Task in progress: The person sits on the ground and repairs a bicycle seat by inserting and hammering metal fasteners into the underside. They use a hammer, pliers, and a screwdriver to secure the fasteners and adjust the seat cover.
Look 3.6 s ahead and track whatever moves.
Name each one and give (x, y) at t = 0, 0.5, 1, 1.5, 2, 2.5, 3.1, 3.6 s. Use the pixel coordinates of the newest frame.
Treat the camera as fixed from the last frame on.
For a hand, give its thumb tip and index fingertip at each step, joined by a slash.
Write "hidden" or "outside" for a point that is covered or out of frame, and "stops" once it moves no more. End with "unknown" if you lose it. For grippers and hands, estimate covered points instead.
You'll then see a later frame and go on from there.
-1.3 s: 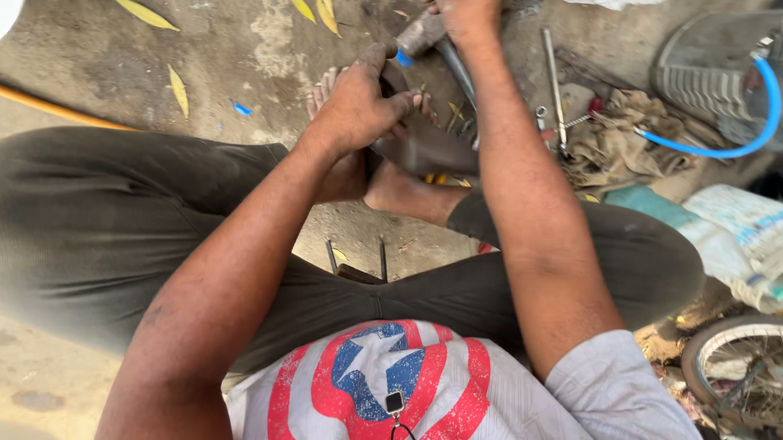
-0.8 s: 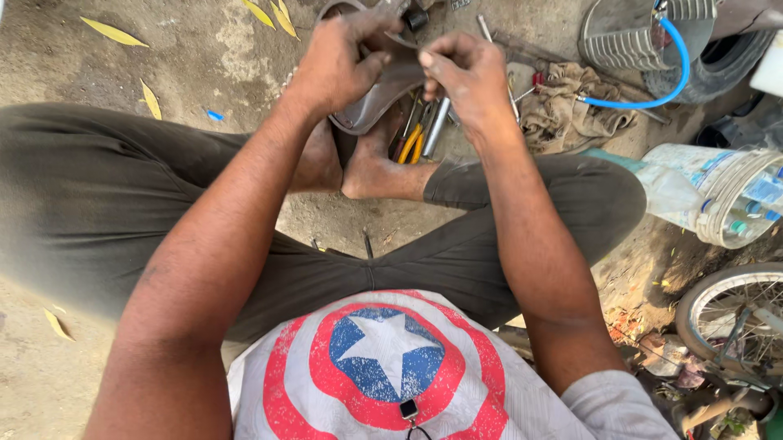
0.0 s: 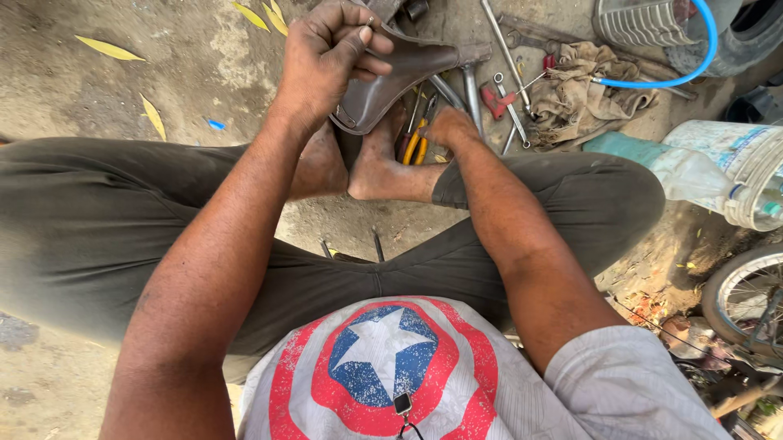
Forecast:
yellow-handled pliers: (418, 134) (438, 142) (492, 79) (596, 0) (430, 58) (430, 57) (426, 111) (413, 105)
small metal nail fastener: (368, 23) (376, 18) (377, 19) (392, 18) (397, 15) (398, 16) hidden hidden
left hand: (363, 29)/(371, 22) (376, 31)/(373, 23) (381, 35)/(370, 35) (395, 37)/(381, 32) (398, 34)/(384, 38) (401, 37)/(384, 41) (404, 115)/(393, 109) (309, 54)/(283, 33)
right hand: (417, 132)/(438, 129) (422, 116)/(432, 104) (464, 87)/(459, 81) (544, 58)/(529, 33) (434, 105)/(414, 82) (435, 96)/(422, 88) (434, 90)/(433, 88) (436, 106)/(426, 99)

